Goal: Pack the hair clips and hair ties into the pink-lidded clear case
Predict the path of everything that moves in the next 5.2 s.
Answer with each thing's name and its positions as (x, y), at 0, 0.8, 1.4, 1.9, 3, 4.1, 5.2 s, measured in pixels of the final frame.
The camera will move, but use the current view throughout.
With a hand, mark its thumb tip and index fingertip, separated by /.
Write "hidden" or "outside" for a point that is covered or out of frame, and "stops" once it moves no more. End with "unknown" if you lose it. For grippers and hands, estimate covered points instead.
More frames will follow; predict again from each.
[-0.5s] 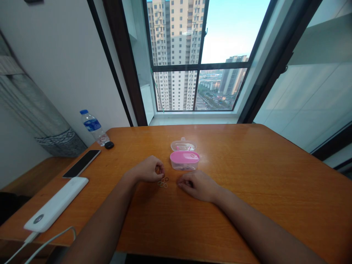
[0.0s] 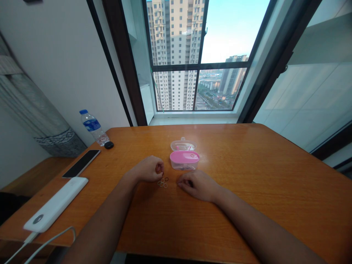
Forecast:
pink hair ties: (163, 176) (164, 177) (162, 174) (164, 174) (161, 176) (161, 175) (166, 183)
left hand: (159, 174)/(161, 174) (161, 179)/(160, 180) (160, 177)/(159, 177) (165, 176)/(162, 176) (158, 178)/(158, 178) (157, 178)/(158, 178) (164, 184)/(165, 183)

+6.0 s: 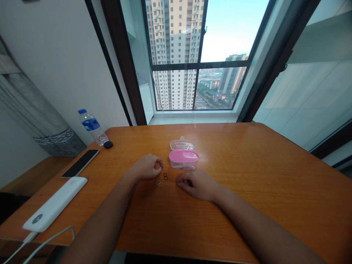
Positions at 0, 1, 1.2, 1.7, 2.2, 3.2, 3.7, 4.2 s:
pink hair ties: (162, 169) (162, 170) (161, 171) (178, 178) (176, 173) (178, 167) (179, 165) (179, 169)
left hand: (160, 170)/(162, 169) (159, 171)/(161, 171) (160, 171)/(161, 171) (178, 180)/(177, 180) (180, 174)/(173, 172) (178, 169)/(172, 165) (177, 166)/(171, 162) (180, 171)/(175, 168)
right hand: (182, 185)/(178, 185) (182, 184)/(178, 186) (182, 184)/(178, 186) (179, 184)/(182, 179) (181, 176)/(177, 170) (184, 170)/(180, 166) (185, 168)/(187, 166) (182, 172)/(180, 168)

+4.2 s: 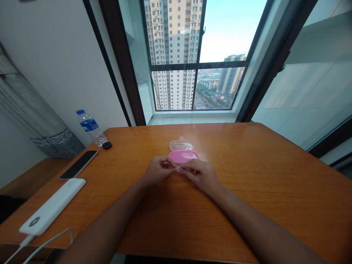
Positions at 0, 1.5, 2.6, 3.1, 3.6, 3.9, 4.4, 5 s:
pink hair ties: (178, 169) (191, 158) stops
black hair ties: (165, 177) (165, 177) (165, 177) (165, 177) (165, 177) (167, 178) (175, 181) (178, 183)
left hand: (180, 171)/(174, 168) (176, 165)/(175, 150) (177, 166)/(176, 152) (162, 167)/(164, 166) (163, 174)/(162, 175) (165, 178)/(163, 177) (173, 183)/(173, 183) (180, 186)/(176, 183)
right hand: (182, 172)/(180, 168) (192, 159)/(193, 157) (198, 162)/(191, 158) (203, 159)/(196, 158) (196, 169)/(189, 173) (192, 174)/(184, 179) (185, 182)/(180, 177) (180, 187)/(182, 183)

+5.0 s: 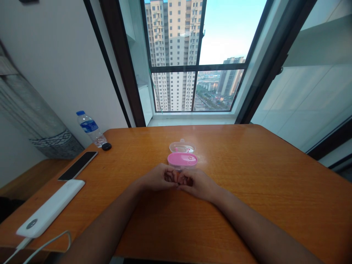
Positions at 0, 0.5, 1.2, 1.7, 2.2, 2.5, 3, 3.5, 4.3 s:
black hair ties: (177, 185) (176, 183) (176, 184) (176, 183) (177, 178) (179, 172) (179, 173) (178, 174) (191, 157)
left hand: (179, 188)/(175, 185) (178, 186)/(172, 182) (176, 187)/(172, 182) (175, 186)/(171, 181) (175, 181)/(171, 175) (176, 174)/(170, 169) (177, 176)/(172, 171) (178, 177)/(174, 172) (175, 167)/(175, 154)
right hand: (179, 189)/(181, 185) (180, 187)/(181, 188) (180, 188)/(179, 189) (180, 186)/(175, 185) (181, 178)/(180, 174) (182, 175)/(185, 171) (181, 176)/(180, 171) (180, 178)/(176, 171) (192, 158)/(192, 156)

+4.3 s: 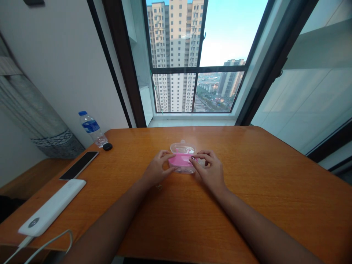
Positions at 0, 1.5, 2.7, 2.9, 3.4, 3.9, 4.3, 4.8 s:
pale yellow-green hair ties: (158, 186) (158, 186) (160, 187) (162, 187) (164, 189) (178, 191) stops
left hand: (176, 168)/(176, 155) (179, 176)/(176, 157) (155, 185)/(155, 185) (159, 185)/(159, 186) (161, 188)/(163, 188) (180, 194)/(179, 192) (178, 193)/(178, 191) (177, 193)/(177, 193)
right hand: (193, 159)/(193, 157) (193, 160)/(190, 159) (190, 182)/(180, 181) (189, 187)/(181, 187) (187, 192)/(178, 194) (179, 193)/(182, 191) stops

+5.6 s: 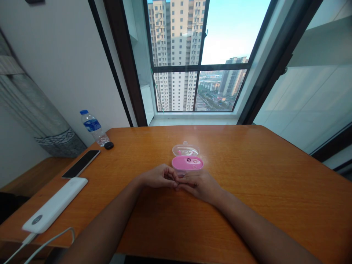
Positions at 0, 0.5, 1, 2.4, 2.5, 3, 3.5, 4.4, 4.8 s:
pale yellow-green hair ties: (177, 186) (177, 183) (179, 173) (182, 172) (181, 172) (175, 162) (174, 163) hidden hidden
left hand: (178, 187)/(179, 186) (179, 182)/(177, 184) (178, 175)/(176, 176) (182, 172)/(180, 174) (182, 171)/(179, 173) (176, 163)/(174, 165) (174, 164)/(175, 163) (175, 161)/(169, 151) unknown
right hand: (180, 187)/(175, 185) (182, 183)/(176, 181) (184, 175)/(180, 172) (185, 172)/(183, 168) (185, 172)/(183, 167) (194, 160)/(197, 149) (189, 164)/(188, 155) (182, 176)/(194, 148) (181, 176)/(201, 143)

